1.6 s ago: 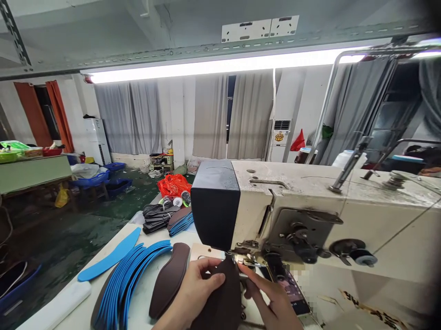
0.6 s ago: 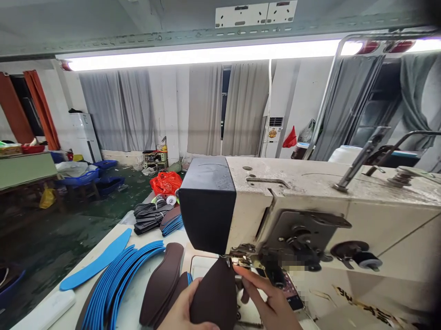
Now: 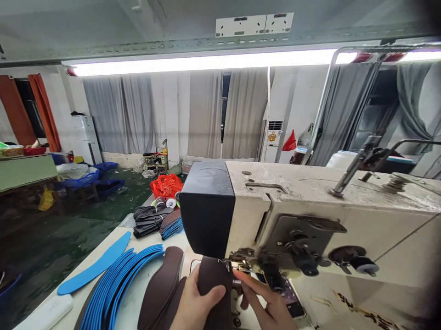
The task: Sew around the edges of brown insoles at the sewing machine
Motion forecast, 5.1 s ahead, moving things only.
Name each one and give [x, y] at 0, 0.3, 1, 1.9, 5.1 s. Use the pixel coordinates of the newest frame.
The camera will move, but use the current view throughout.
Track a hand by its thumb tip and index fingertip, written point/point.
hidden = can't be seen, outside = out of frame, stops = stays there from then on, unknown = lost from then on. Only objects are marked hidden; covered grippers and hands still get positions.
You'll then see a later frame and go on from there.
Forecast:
brown insole with blue underside: [216, 291] [222, 290] [220, 274] [200, 274] [200, 274]
left hand: [224, 284]/[219, 265] [232, 294]/[219, 268] [223, 278]/[219, 261] [215, 242]/[213, 236] outside
right hand: [245, 286]/[232, 269] [244, 286]/[233, 271] [246, 286]/[231, 268] [244, 287]/[231, 270] [259, 279]/[252, 279]

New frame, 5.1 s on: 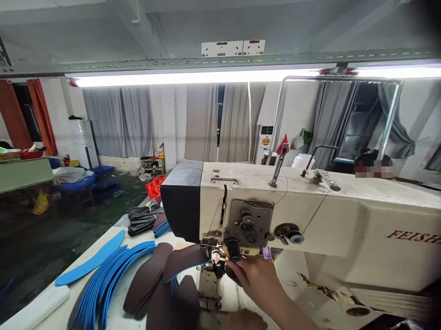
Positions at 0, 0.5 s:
left hand: [259, 323]/[258, 325] [209, 266]/[216, 266]

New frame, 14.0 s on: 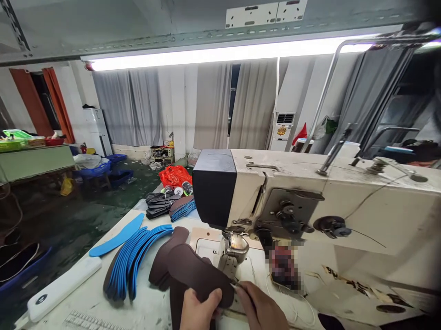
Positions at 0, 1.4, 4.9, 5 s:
brown insole with blue underside: [198, 274] [203, 273] [220, 239] [220, 239]
left hand: [220, 285]/[212, 290] [213, 282]/[209, 285] [228, 244]/[229, 236] [227, 244]/[228, 237]

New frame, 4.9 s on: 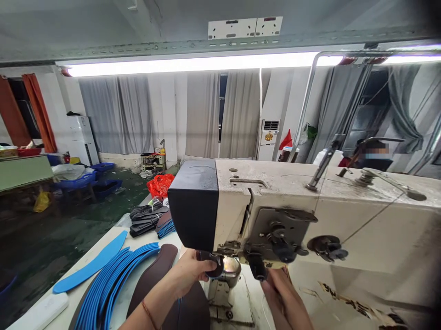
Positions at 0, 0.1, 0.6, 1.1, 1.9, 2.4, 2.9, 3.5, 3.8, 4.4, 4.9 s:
brown insole with blue underside: [208, 262] [208, 262] [210, 263] [207, 262] [194, 261] [187, 268] [182, 296] [202, 317] [205, 310] [204, 302] [205, 291]
small dark thread snips: hidden hidden [239, 295] [240, 292] [241, 291] [241, 294] [241, 292] [243, 291] [245, 293] stops
left hand: [216, 267]/[218, 257] [215, 268]/[217, 258] [218, 267]/[217, 255] [218, 265]/[215, 258] [212, 263]/[206, 262] [212, 266]/[208, 266] [208, 256]/[200, 262] [214, 280]/[204, 279] outside/[206, 309] [211, 311]/[206, 278] [212, 284]/[208, 257]

